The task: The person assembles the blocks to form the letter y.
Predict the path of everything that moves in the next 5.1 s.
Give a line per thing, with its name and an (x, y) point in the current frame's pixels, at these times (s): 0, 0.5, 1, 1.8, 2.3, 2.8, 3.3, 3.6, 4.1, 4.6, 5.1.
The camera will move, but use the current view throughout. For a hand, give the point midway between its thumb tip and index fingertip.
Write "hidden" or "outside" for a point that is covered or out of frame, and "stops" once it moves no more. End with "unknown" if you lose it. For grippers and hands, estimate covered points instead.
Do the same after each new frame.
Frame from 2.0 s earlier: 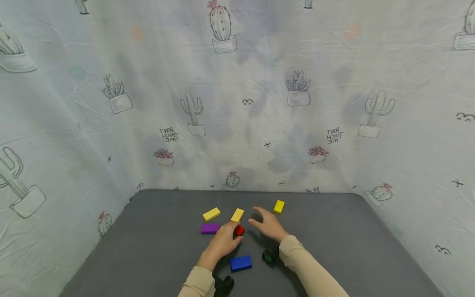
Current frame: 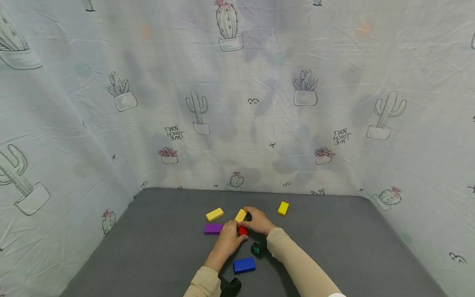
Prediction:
small red cube: (243, 231) (243, 231) (242, 230) (239, 228) (240, 223) (236, 220) (235, 217) (236, 216) (239, 217) (243, 219) (253, 219)
light yellow rectangular block: (240, 215) (241, 216) (241, 215) (242, 215) (243, 214) (242, 215) (246, 215) (252, 216) (261, 217) (267, 217) (273, 217)
left hand: (241, 235) (242, 232) (241, 232) (239, 231) (239, 225) (236, 220) (234, 218) (234, 218) (237, 218) (242, 220) (252, 221)
right hand: (239, 217) (239, 217) (239, 218) (240, 217) (241, 216) (240, 218) (243, 216) (250, 217) (260, 217) (266, 217) (272, 217)

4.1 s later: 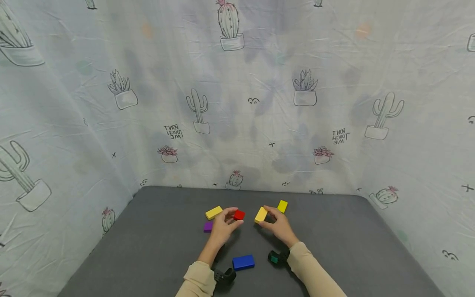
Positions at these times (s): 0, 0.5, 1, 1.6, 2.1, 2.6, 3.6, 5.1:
small red cube: (239, 215) (243, 217) (252, 217) (262, 219) (267, 221) (270, 223) stops
light yellow rectangular block: (260, 215) (266, 215) (272, 215) (278, 216) stops
left hand: (237, 216) (242, 218) (252, 219) (262, 220) (268, 223) (269, 225) (270, 228) (273, 229)
right hand: (259, 216) (266, 216) (271, 215) (277, 217) stops

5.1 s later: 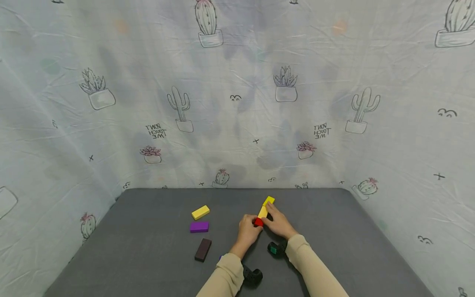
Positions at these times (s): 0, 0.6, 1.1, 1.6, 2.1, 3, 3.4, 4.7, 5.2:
blue rectangular block: (233, 261) (233, 261) (233, 261) (233, 261) (233, 261) (228, 263) (225, 265) (221, 267) (220, 265)
left hand: (259, 225) (257, 225) (248, 227) (243, 234) (244, 244) (240, 256) (233, 258) (223, 265) (222, 263)

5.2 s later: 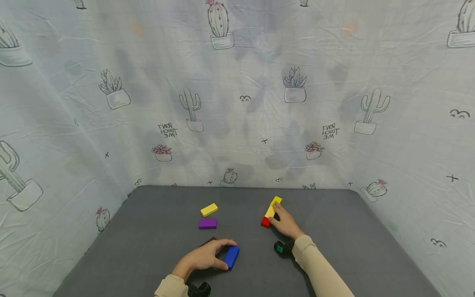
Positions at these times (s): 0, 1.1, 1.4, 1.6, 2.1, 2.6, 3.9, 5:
blue rectangular block: (232, 257) (233, 257) (233, 256) (233, 256) (237, 248) (246, 233) (254, 216) (256, 214)
left hand: (231, 258) (233, 257) (234, 258) (234, 257) (238, 250) (247, 234) (253, 217) (253, 213)

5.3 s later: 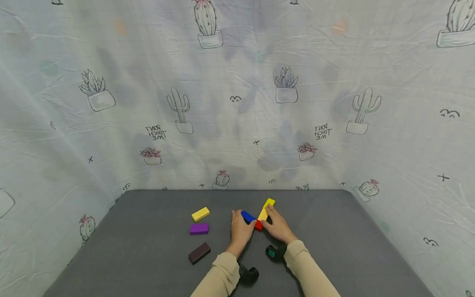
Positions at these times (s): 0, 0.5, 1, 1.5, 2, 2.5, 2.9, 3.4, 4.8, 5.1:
left hand: (246, 217) (243, 217) (241, 219) (240, 220) (240, 220) (241, 221) (240, 222) (235, 230) (195, 248) (194, 253)

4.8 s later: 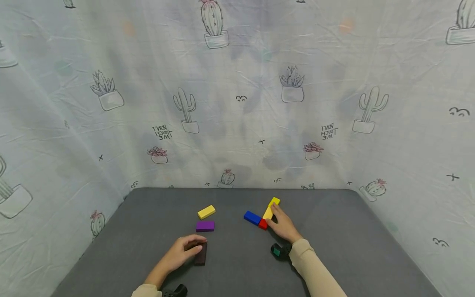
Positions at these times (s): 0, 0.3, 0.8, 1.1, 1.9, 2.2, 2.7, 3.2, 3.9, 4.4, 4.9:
dark brown rectangular block: (200, 253) (201, 253) (200, 253) (201, 253) (196, 246) (195, 243) (195, 237) (196, 226) (218, 216) (233, 211) (239, 211)
left hand: (201, 245) (201, 250) (200, 253) (200, 254) (194, 246) (192, 243) (193, 237) (194, 226) (217, 216) (232, 210) (238, 209)

